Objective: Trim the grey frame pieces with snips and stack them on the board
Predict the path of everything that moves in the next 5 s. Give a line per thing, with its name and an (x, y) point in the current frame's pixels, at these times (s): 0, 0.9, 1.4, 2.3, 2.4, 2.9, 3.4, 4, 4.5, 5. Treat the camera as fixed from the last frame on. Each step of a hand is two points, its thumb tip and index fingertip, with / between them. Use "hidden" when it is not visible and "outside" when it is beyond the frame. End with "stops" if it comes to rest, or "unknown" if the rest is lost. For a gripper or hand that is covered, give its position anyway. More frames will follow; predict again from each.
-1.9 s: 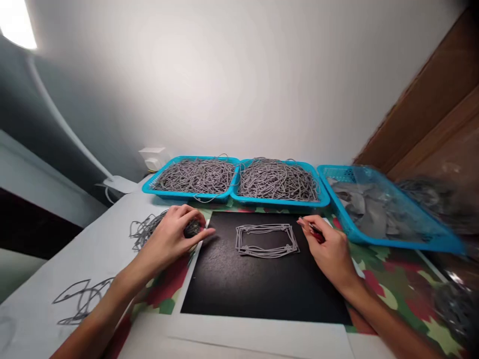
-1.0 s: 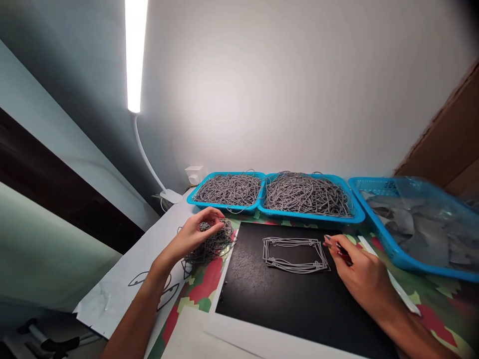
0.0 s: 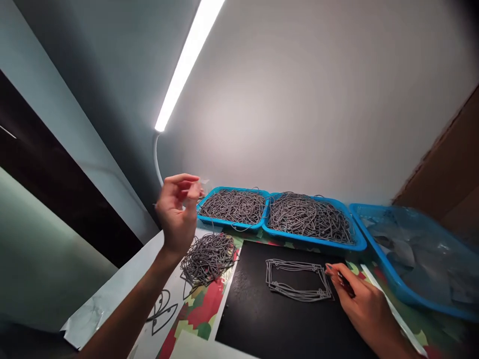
red-handled snips: (341, 279) (360, 280) (330, 354) (334, 318) (332, 314) (339, 307) (349, 310) (349, 309) (351, 310) (348, 306)
thin grey frame piece: (192, 229) (303, 351) (293, 350) (306, 347) (305, 345) (303, 338) (302, 337) (301, 340) (300, 331) (299, 331)
left hand: (204, 188)/(204, 186) (292, 307)/(278, 313) (259, 342)/(253, 330) (287, 346)/(280, 350) (287, 333)/(281, 346) (282, 349)/(273, 341) (276, 358)/(276, 330) (277, 314)/(268, 319) (274, 299)/(265, 303) (273, 297)/(265, 301)
right hand: (329, 275)/(324, 272) (341, 267)/(335, 275) outside (316, 315)/(327, 333) (317, 309)/(329, 327) (322, 304)/(336, 320) (329, 305)/(346, 321) (327, 317)/(336, 315) (330, 312)/(342, 320) (328, 306)/(338, 318)

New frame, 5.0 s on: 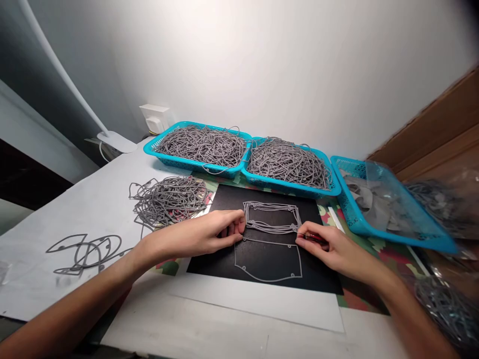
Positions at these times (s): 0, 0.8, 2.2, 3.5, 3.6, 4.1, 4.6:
red-handled snips: (314, 238) (312, 251) (311, 255) (317, 238) (318, 237) (324, 231) (320, 227)
thin grey frame piece: (269, 260) (264, 268) (264, 265) (268, 235) (269, 232) (276, 231) (272, 225)
left hand: (247, 236)/(239, 240) (240, 241)/(231, 240) (244, 239)/(235, 237) (242, 213)/(238, 220) (245, 213)/(239, 219) (253, 213)/(242, 219) (251, 209)/(242, 215)
right hand: (297, 240)/(302, 247) (296, 251)/(305, 261) (298, 250)/(296, 255) (300, 235)/(296, 233) (300, 233)/(298, 233) (303, 222)/(303, 228) (302, 218)/(299, 223)

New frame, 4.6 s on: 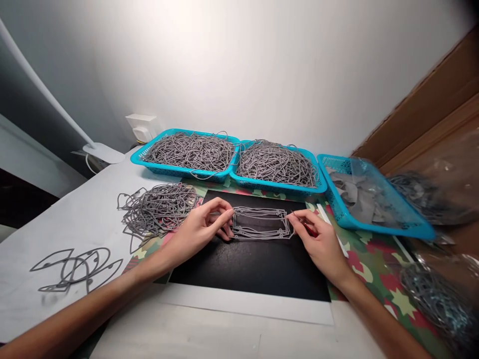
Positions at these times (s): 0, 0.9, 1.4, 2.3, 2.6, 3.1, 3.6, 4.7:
red-handled snips: (307, 224) (335, 226) (325, 222) (302, 227) (294, 229) (307, 223) (314, 239) (313, 244)
thin grey frame piece: (261, 226) (276, 232) (272, 233) hidden hidden hidden hidden hidden
thin grey frame piece: hidden hidden hidden hidden hidden (128, 219) (258, 232) (259, 272)
left hand: (239, 212)/(232, 218) (238, 214)/(237, 218) (238, 213)/(234, 219) (200, 210)/(196, 214) (178, 224)/(178, 226) (150, 189)/(144, 187) (268, 224)/(265, 214) (232, 256)/(217, 254)
right hand: (289, 217)/(288, 222) (317, 219)/(311, 220) (313, 219)/(307, 226) (287, 220)/(288, 224) (282, 225)/(280, 222) (295, 217)/(292, 217) (289, 261)/(274, 232) (286, 246)/(292, 254)

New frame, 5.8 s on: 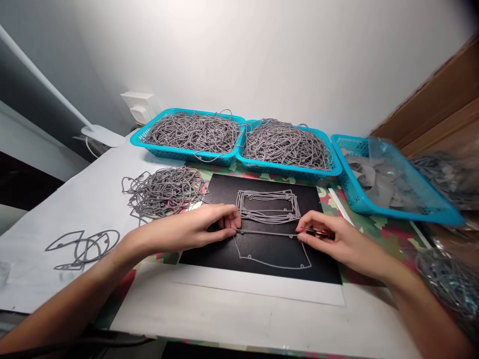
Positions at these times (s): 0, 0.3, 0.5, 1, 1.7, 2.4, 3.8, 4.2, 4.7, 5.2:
red-handled snips: (318, 232) (318, 232) (320, 233) (321, 232) (319, 233) (318, 232) (302, 257) (315, 241) (329, 225) (310, 199)
thin grey frame piece: (271, 249) (271, 249) (271, 250) (272, 250) (274, 250) (279, 250) (268, 250) (280, 249) (271, 219) (268, 204)
left hand: (240, 230)/(234, 235) (242, 230)/(235, 235) (243, 229)/(236, 234) (243, 229)/(236, 235) (247, 252)/(243, 246) (253, 258)/(256, 260) (265, 245)/(266, 254) (264, 246)/(268, 249) (247, 206)/(243, 207) (245, 188)/(244, 190)
right hand: (297, 233)/(299, 236) (297, 234)/(299, 237) (297, 233)/(299, 237) (298, 234)/(299, 237) (299, 237)/(299, 237) (297, 237)/(298, 237) (277, 266)/(277, 257) (288, 268)/(289, 250) (303, 227)/(300, 232) (292, 192)/(289, 193)

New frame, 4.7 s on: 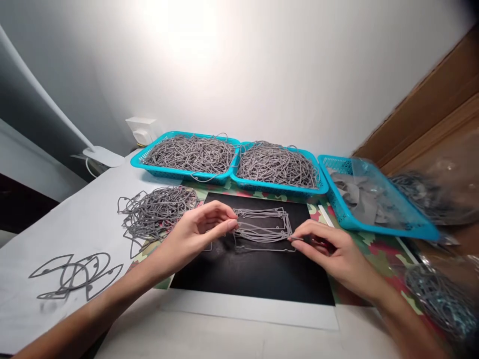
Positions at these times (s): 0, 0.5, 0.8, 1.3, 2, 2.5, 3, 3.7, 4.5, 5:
red-handled snips: (318, 242) (301, 216) (292, 228) (286, 230) (297, 229) (298, 245) (281, 264) (314, 267) (316, 256) (316, 256)
thin grey frame piece: (263, 237) (261, 221) hidden hidden hidden hidden hidden hidden hidden hidden
thin grey frame piece: hidden hidden hidden hidden (199, 236) (208, 251) (254, 272) (261, 279) (258, 267) (257, 269)
left hand: (239, 225)/(236, 225) (239, 206)/(238, 207) (254, 235)/(253, 227) (254, 242)/(253, 236) (218, 224)/(212, 222) (224, 254)/(218, 259) (254, 280)/(250, 276) (236, 264)/(222, 267) (238, 250)/(217, 263) (237, 257)/(220, 264)
right hand: (294, 244)/(292, 250) (283, 209)/(281, 210) (276, 226)/(275, 223) (273, 233)/(277, 232) (285, 225)/(284, 229) (279, 244)/(279, 244) (257, 283)/(257, 270) (293, 273)/(306, 283) (290, 263)/(300, 268) (290, 261)/(301, 268)

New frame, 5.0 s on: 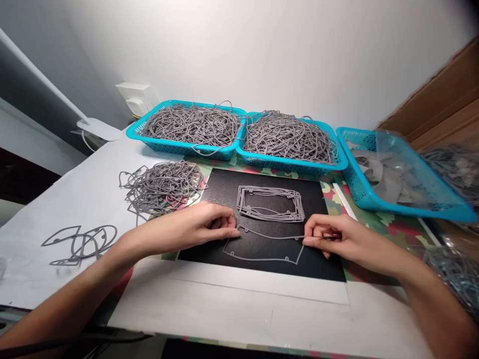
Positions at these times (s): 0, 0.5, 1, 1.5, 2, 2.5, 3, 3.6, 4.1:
red-handled snips: (329, 235) (329, 235) (332, 252) (321, 238) (312, 238) (337, 221) (319, 200) (314, 199) (300, 221)
thin grey frame piece: (266, 246) (267, 245) (271, 261) (271, 265) (269, 266) (266, 245) (270, 209) hidden hidden
left hand: (245, 234)/(226, 241) (245, 231)/(226, 236) (232, 246)/(230, 251) (239, 249)/(227, 249) (240, 252)/(230, 241) (243, 235)/(230, 239) (246, 190)/(241, 193) (253, 195)/(249, 194) (255, 213)/(251, 216)
right hand: (301, 239)/(310, 247) (301, 239)/(308, 245) (312, 272)/(311, 267) (295, 248)/(301, 244) (299, 242)/(304, 249) (310, 218)/(304, 217) (299, 192)/(296, 197) (295, 196)/(292, 193) (290, 217)/(288, 224)

